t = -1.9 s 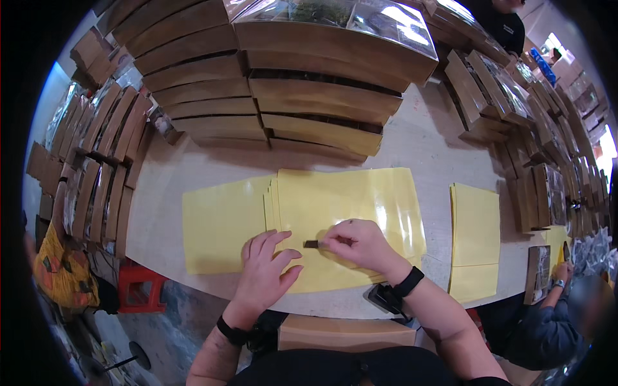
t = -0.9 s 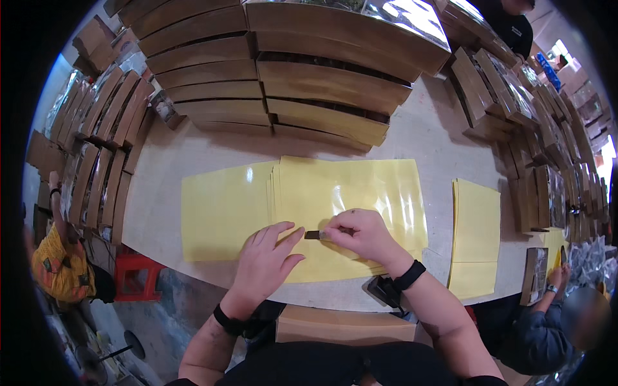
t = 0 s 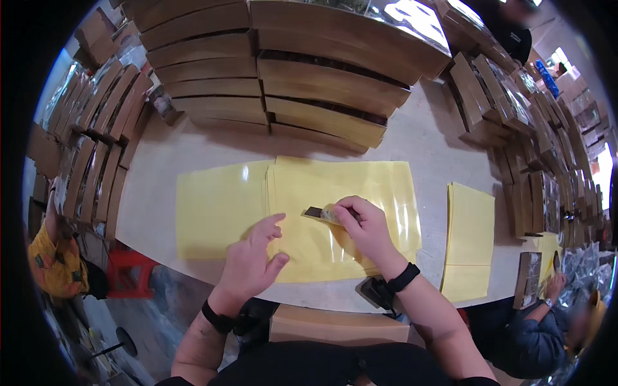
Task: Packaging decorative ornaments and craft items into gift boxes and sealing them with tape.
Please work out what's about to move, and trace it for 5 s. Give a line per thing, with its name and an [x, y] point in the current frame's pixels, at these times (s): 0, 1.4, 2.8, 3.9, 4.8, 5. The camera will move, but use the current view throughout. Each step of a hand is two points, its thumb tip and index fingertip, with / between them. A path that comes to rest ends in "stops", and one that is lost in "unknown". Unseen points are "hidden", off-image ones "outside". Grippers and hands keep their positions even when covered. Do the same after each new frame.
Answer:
left hand: [289, 253]/[279, 236] [287, 260]/[285, 254] [293, 247]/[275, 220] [299, 239]/[296, 214] [301, 241]/[298, 218] [299, 239]/[297, 221]
right hand: [338, 215]/[337, 212] [333, 221]/[334, 218] [330, 225]/[328, 220] [324, 218]/[323, 213] stops

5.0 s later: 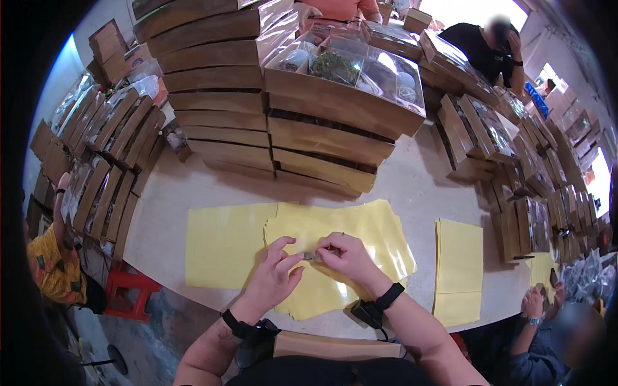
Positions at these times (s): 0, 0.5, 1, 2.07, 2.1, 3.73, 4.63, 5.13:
kraft gift box with white balls and ornaments: [338, 345] [338, 345] [338, 345] [338, 345] [338, 345] [335, 335] [322, 324] [335, 330]
left hand: [299, 271]/[298, 254] [274, 256]/[251, 237] [301, 249]/[300, 224] [234, 254]/[220, 210] [231, 259]/[221, 209] [317, 348]/[283, 298] [320, 340]/[283, 290] [287, 326]/[277, 271]
right hand: [321, 253]/[320, 249] [320, 248]/[316, 242] [323, 252]/[312, 243] [315, 271]/[307, 256] [313, 276]/[306, 261] [358, 331]/[359, 328] [347, 325]/[351, 312] [356, 359]/[370, 323]

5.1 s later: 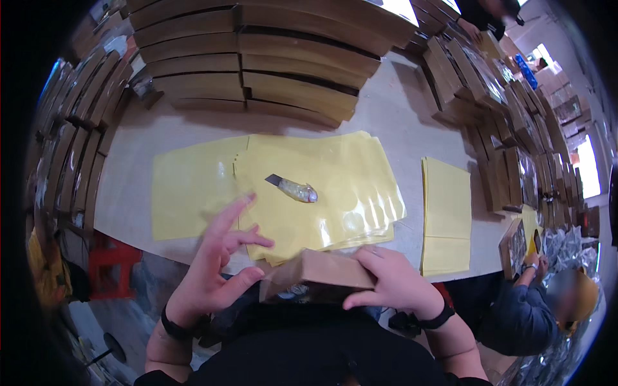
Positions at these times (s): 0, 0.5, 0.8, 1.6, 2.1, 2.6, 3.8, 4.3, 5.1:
kraft gift box with white balls and ornaments: [317, 277] [334, 294] [331, 291] [365, 237] [319, 291] [326, 308] [324, 300] [340, 259] [351, 310]
left hand: [261, 275]/[244, 204] [285, 287]/[276, 196] [301, 284]/[290, 207] [287, 306]/[211, 207] [286, 337]/[281, 252] [297, 328]/[292, 193] [319, 278]/[299, 218] [274, 333]/[230, 178] [310, 317]/[314, 276]
right hand: [343, 310]/[355, 267] [371, 323]/[375, 281] [370, 321]/[376, 279] [419, 277]/[393, 240] [337, 327]/[338, 270] [339, 330]/[360, 291] [324, 325]/[346, 286] [436, 296]/[419, 246] [377, 341]/[377, 282]

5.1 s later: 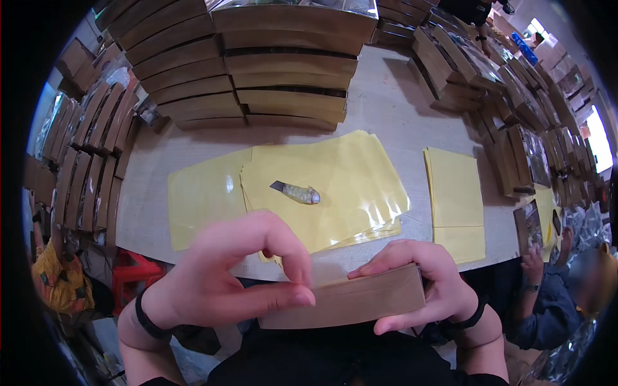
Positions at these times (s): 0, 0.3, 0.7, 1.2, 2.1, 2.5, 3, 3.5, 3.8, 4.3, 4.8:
kraft gift box with white balls and ornaments: [343, 301] [342, 293] [337, 288] [340, 280] [337, 285] [321, 185] outside outside outside stops
left hand: [300, 307]/[296, 264] [333, 301]/[322, 268] [287, 241]/[281, 230] [322, 290]/[315, 242] [315, 271]/[325, 270] [258, 248]/[253, 197] [168, 200]/[180, 186] [162, 225]/[174, 207] [163, 233]/[177, 213] [116, 235]/[122, 222] [64, 227]/[68, 245]
right hand: [373, 333]/[369, 273] [372, 326]/[367, 267] [372, 316]/[366, 260] [361, 310]/[360, 256] [380, 318]/[374, 245] [418, 146]/[414, 124] [462, 1]/outside [351, 7]/outside outside [406, 93]/[373, 93] [378, 191]/[376, 188]

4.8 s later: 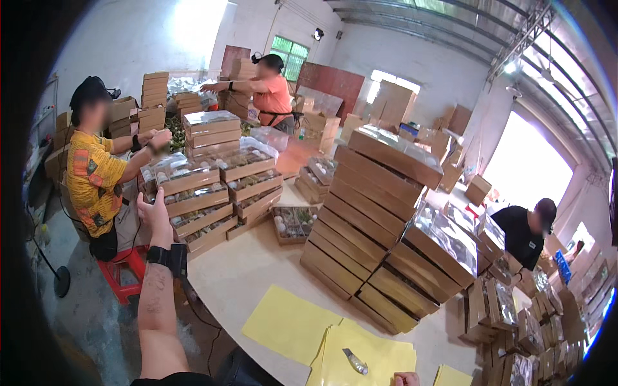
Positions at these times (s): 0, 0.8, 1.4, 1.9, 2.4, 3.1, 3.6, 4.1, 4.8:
small knife with taped handle: [355, 362] [355, 362] [355, 362] [355, 362] [355, 362] [355, 362] [355, 362] [359, 359] [361, 380]
kraft gift box with greenery and pinecones: [180, 175] [183, 180] [248, 278] [376, 382] outside outside outside stops
left hand: [157, 188]/[142, 196] [168, 193]/[161, 193] [214, 296]/[211, 273] outside/[332, 355] outside/[337, 381] outside [314, 384]/[330, 370] [328, 383]/[331, 371] [332, 383]/[343, 376]
right hand: [400, 379]/[399, 377] [399, 380]/[398, 378] outside/[396, 382] outside/[417, 372] outside outside outside [354, 368]/[357, 354] outside/[358, 379]

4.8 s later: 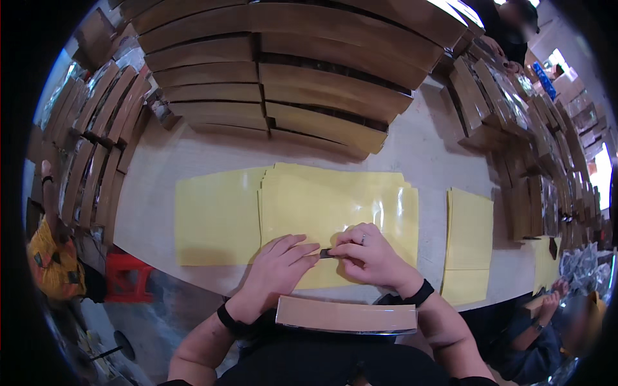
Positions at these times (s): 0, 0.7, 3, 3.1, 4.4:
small knife with taped handle: [340, 253] [342, 246] [348, 244] [348, 244] [346, 223]
glossy yellow sticker sheet: [338, 226] [338, 226] [347, 235] [347, 235] [344, 229]
left hand: [308, 270]/[315, 255] [307, 272]/[312, 258] [316, 254]/[324, 225] [314, 255]/[323, 227] [313, 234]/[326, 201]
right hand: [347, 260]/[335, 253] [347, 255]/[337, 239] [342, 254]/[338, 232] [342, 254]/[338, 232] [344, 236]/[341, 224]

